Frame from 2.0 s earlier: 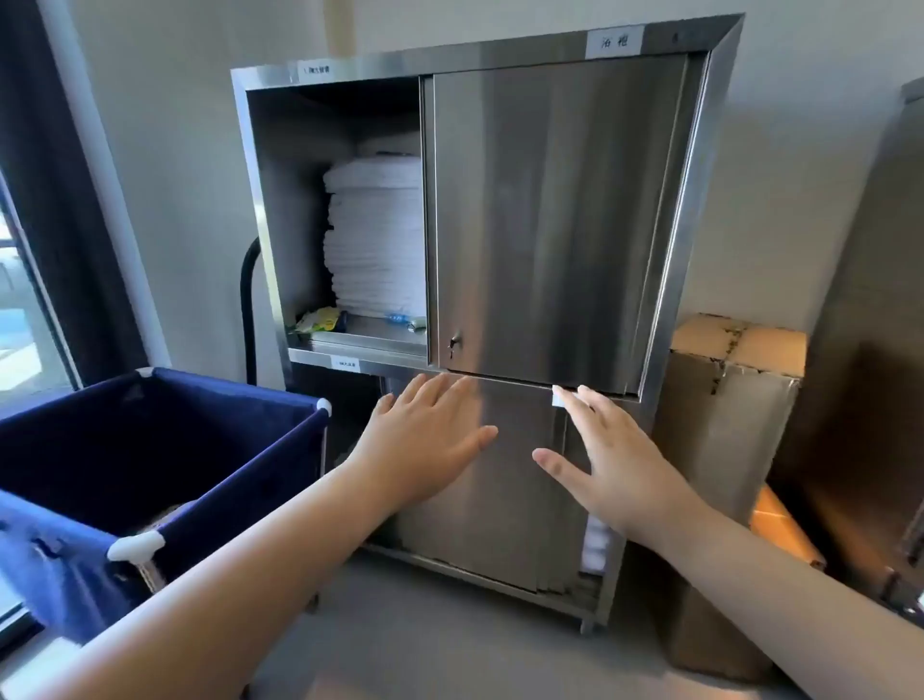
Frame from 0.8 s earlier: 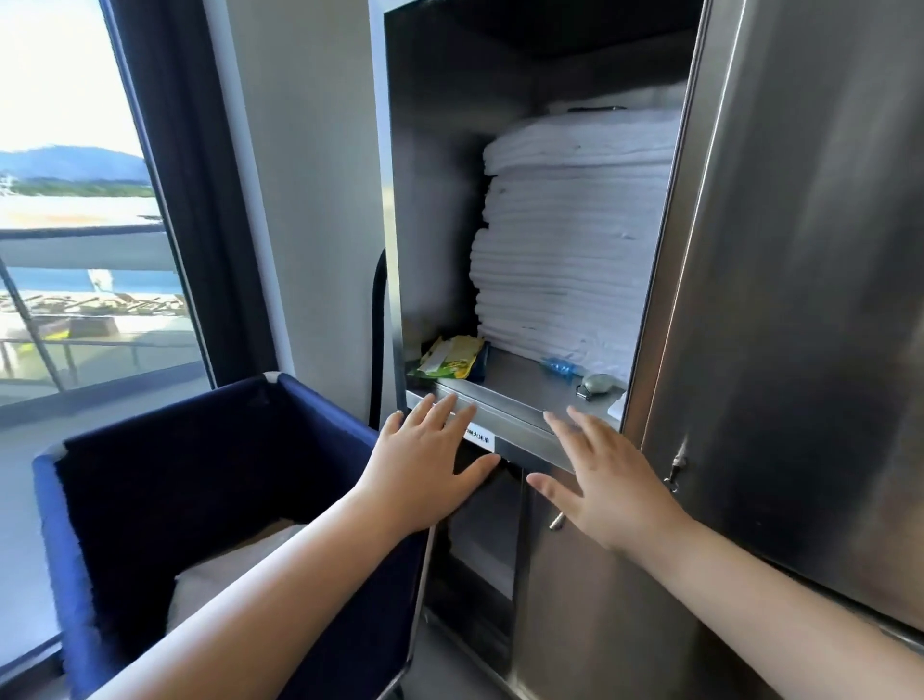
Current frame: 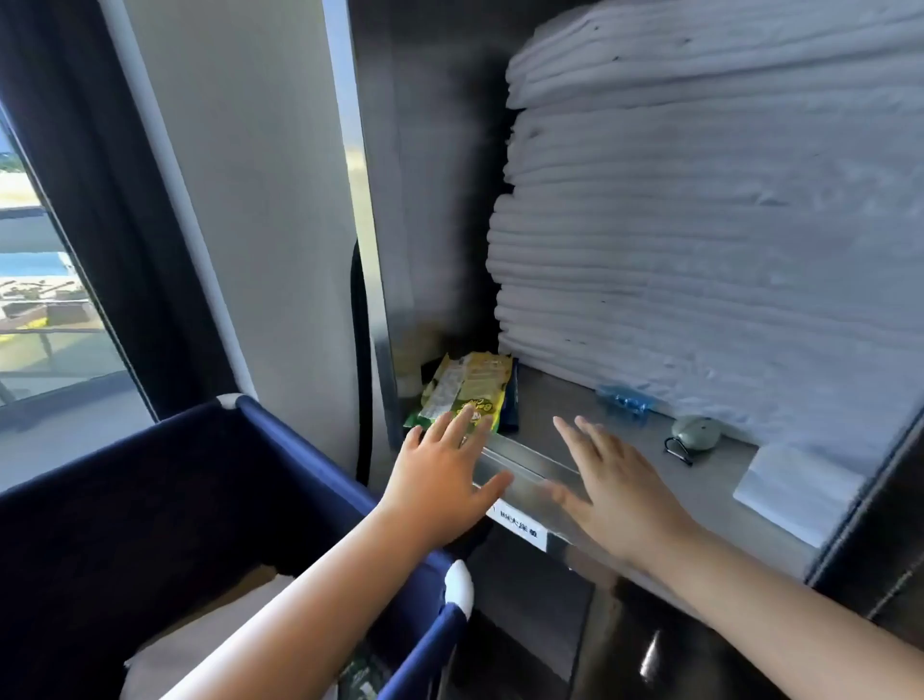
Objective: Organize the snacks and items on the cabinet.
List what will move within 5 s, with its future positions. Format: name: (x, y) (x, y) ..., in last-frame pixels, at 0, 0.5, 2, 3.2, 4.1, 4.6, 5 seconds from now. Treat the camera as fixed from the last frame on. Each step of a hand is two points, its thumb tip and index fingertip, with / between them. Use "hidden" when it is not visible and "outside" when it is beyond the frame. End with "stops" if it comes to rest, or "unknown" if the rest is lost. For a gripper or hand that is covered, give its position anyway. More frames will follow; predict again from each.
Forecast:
green and yellow banana chips bag: (469, 390) (469, 390) (526, 411) (596, 376) (537, 383) (526, 382) (554, 431)
left hand: (510, 469)/(491, 406) (483, 440)/(477, 391) (511, 466)/(539, 430) (553, 407)/(586, 381) unknown
right hand: (542, 478)/(558, 409) (495, 430)/(513, 388) (562, 467)/(555, 438) (608, 391)/(610, 376) (529, 412)/(540, 350) (526, 390)/(525, 345) (542, 425)/(537, 399)

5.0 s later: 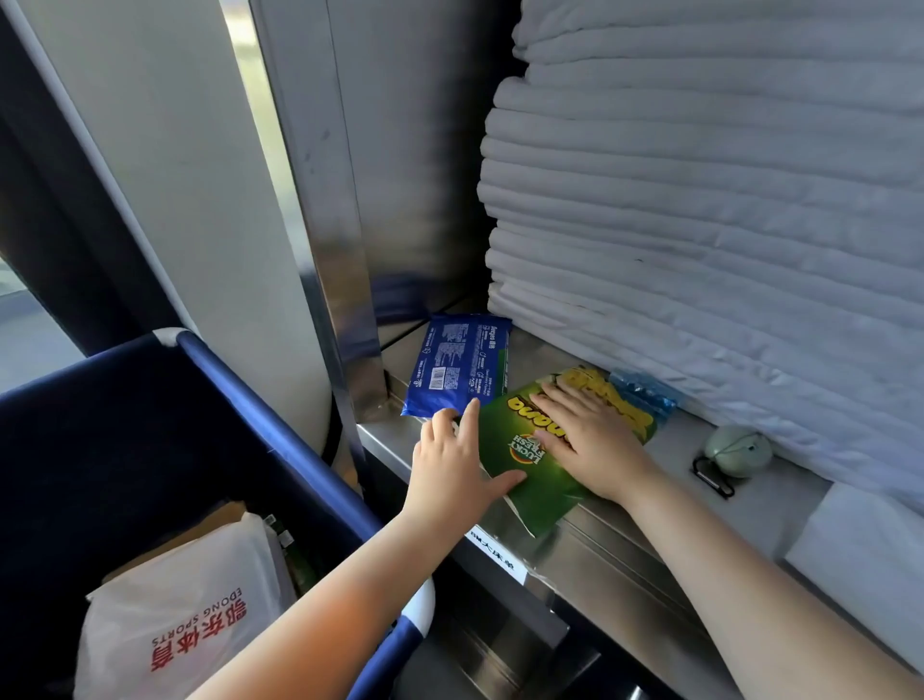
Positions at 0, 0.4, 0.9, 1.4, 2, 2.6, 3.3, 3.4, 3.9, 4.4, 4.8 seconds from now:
green and yellow banana chips bag: (549, 445) (564, 443) (566, 456) (560, 453) (565, 479) stops
blue Deeyeo wipes pack: (458, 365) (458, 365) (463, 364) (457, 357) (488, 383) (531, 391) (529, 369) (527, 367) (507, 376) (559, 388) (567, 483)
left hand: (524, 466)/(471, 389) (476, 432)/(485, 372) (435, 417)/(470, 378) (432, 395)/(449, 388) (463, 432)/(488, 415) (491, 455)/(519, 441) (499, 449)/(562, 387) (496, 450)/(551, 386) (475, 429)/(512, 383) (550, 454)/(560, 399) (534, 490)/(548, 444)
right hand: (534, 426)/(530, 385) (555, 421)/(551, 388) (567, 439)/(555, 412) (549, 442)/(551, 405) (525, 430)/(542, 371) (591, 401)/(568, 384) (576, 372)/(547, 362) (570, 374)/(547, 355) (580, 373)/(558, 356) (635, 348)/(609, 349) (632, 367)/(599, 371)

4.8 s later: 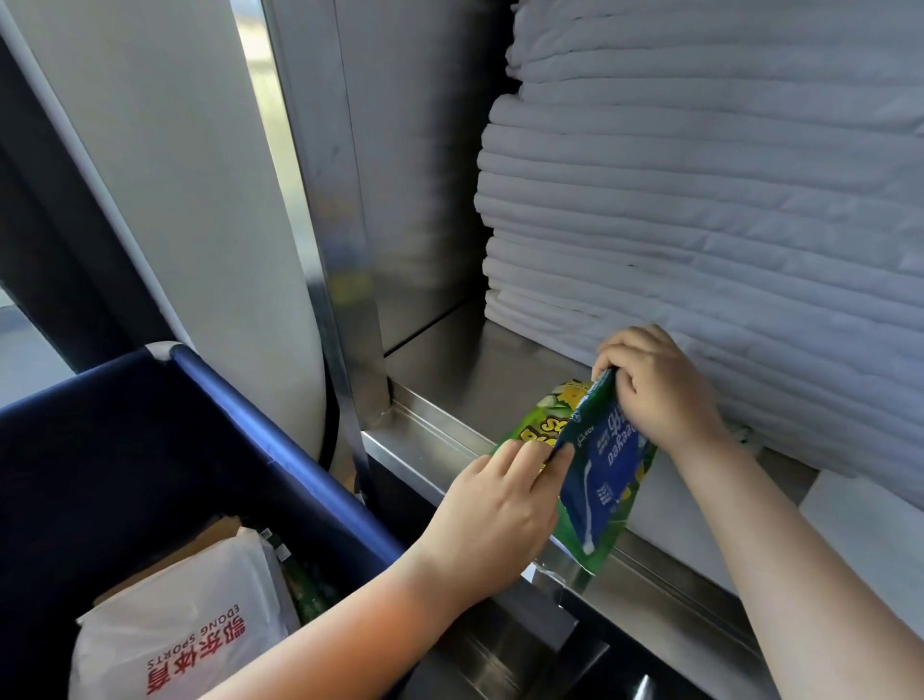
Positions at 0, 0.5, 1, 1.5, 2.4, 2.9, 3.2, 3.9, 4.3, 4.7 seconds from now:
blue Deeyeo wipes pack: (598, 465) (578, 468) (581, 457) (575, 454) (562, 403) (495, 364) (483, 353) (479, 355) (475, 353) (471, 354)
left hand: (545, 486)/(555, 442) (499, 524)/(504, 472) (495, 539)/(502, 477) (490, 506)/(512, 442) (510, 466)/(520, 412) (494, 450)/(486, 416) (484, 435)/(479, 383) (440, 448)/(456, 393) (425, 419)/(446, 380) (422, 408)/(443, 386)
right hand: (630, 367)/(599, 372) (613, 440)/(604, 418) (543, 447)/(574, 400) (515, 466)/(556, 409) (545, 470)/(517, 402) (560, 420)/(538, 395) (527, 395)/(512, 373) (508, 382)/(518, 372) stops

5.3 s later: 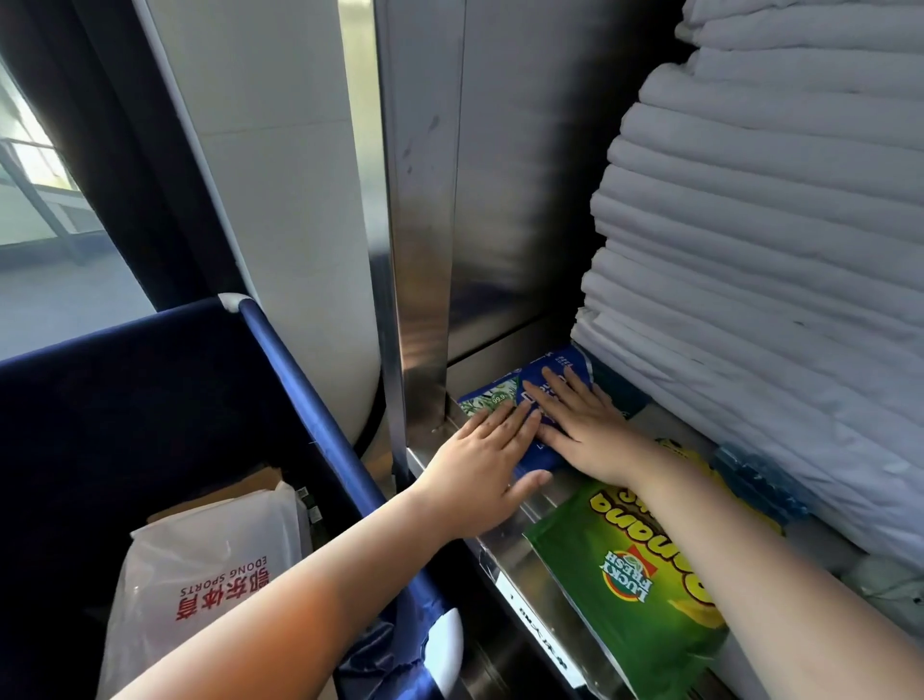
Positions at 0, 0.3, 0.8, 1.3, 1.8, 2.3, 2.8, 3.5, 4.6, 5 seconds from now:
green and yellow banana chips bag: (642, 560) (642, 560) (642, 560) (648, 552) (634, 518) (552, 410) (535, 386) (527, 369) stops
blue Deeyeo wipes pack: (541, 404) (540, 387) (522, 366) (548, 366) (548, 366) (548, 366) (548, 366) hidden hidden hidden
left hand: (549, 468)/(537, 399) (540, 445)/(527, 383) (512, 413)/(500, 362) (611, 647)/(631, 568) (555, 533)/(604, 530) (480, 440)/(538, 419) (544, 469)/(535, 394) (540, 443)/(529, 375) (629, 480)/(642, 441) (630, 479)/(641, 440)
right hand: (532, 422)/(527, 375) (540, 413)/(548, 370) (521, 389)/(530, 350) (674, 509)/(665, 462) (670, 535)/(665, 472) (588, 457)/(592, 407) (565, 436)/(564, 392) (571, 424)/(589, 371) (752, 511)/(777, 482) (737, 499)/(760, 474)

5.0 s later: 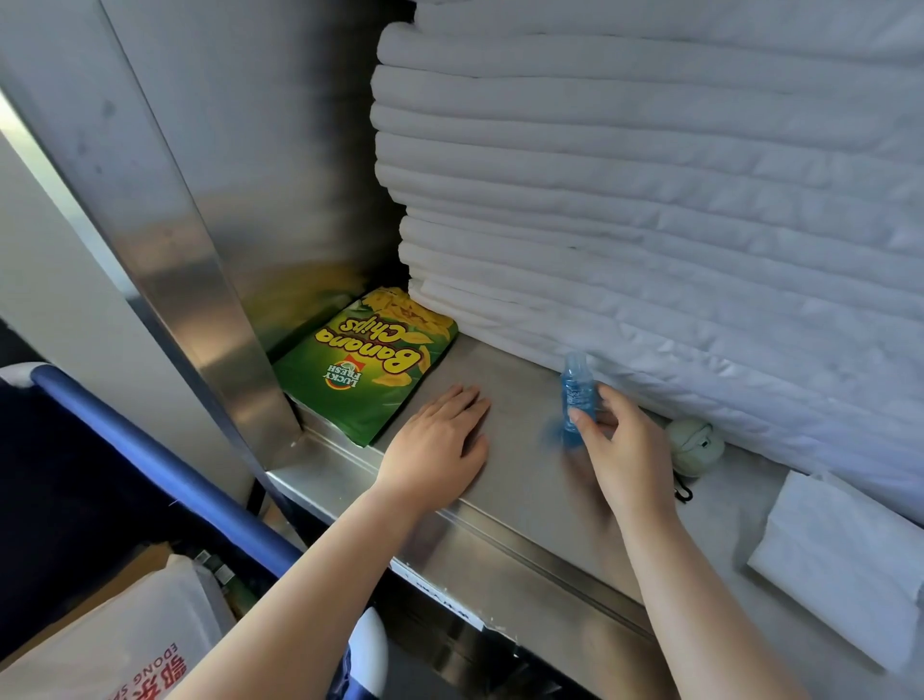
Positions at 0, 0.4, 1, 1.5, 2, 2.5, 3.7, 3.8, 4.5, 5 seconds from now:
small blue bottle: (579, 390) (573, 396) (577, 408) (576, 404) (571, 398) (502, 354) (461, 328) stops
pale green earbud case with carabiner: (694, 447) (694, 447) (694, 447) (694, 447) (694, 447) (694, 447) (694, 447) (694, 447) (568, 430) (541, 434)
left hand: (485, 426)/(489, 387) (484, 426)/(488, 388) (485, 425)/(489, 386) (484, 425)/(488, 387) (482, 426)/(488, 389) (466, 425)/(476, 392) (468, 431)/(476, 401) (470, 430)/(477, 399) (469, 426)/(479, 390) (476, 431)/(483, 391)
right hand: (571, 411)/(584, 384) (569, 413)/(584, 382) (551, 424)/(575, 392) (565, 420)/(586, 378) (570, 416)/(588, 383) (502, 374)/(510, 354) (536, 402)/(538, 372) (588, 431)/(601, 395) (569, 462)/(557, 427) (566, 502)/(584, 434)

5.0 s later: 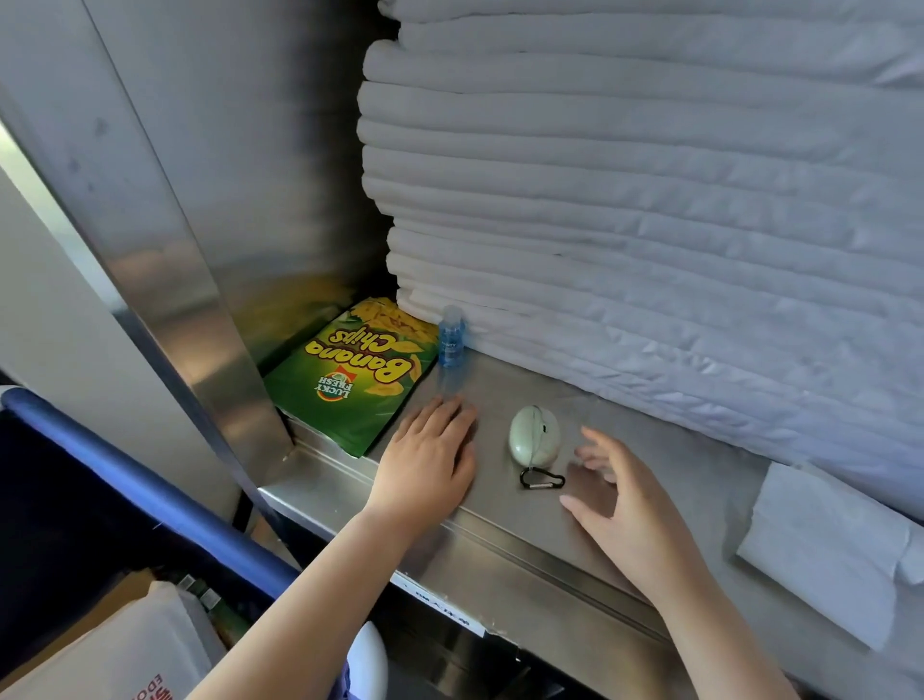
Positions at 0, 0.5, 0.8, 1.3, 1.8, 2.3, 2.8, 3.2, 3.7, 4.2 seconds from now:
pale green earbud case with carabiner: (534, 437) (535, 435) (527, 432) (522, 426) (528, 414) (523, 406) (528, 401) (507, 388) (484, 363) (492, 363)
left hand: (469, 438)/(475, 398) (500, 457)/(532, 422) (499, 457)/(523, 421) (503, 458)/(520, 415) (492, 453)/(503, 405) (503, 444)/(509, 376) (519, 433)/(515, 370) (479, 445)/(489, 428) (476, 448)/(489, 431) (534, 464)/(542, 437)
right hand: (560, 503)/(576, 435) (555, 501)/(556, 481) (575, 479)/(568, 472) (534, 475)/(534, 431) (543, 431)/(542, 409) (552, 423)/(546, 410) (558, 424)/(567, 399) (513, 408)/(527, 386) (484, 382)/(504, 368) (642, 497)/(674, 463)

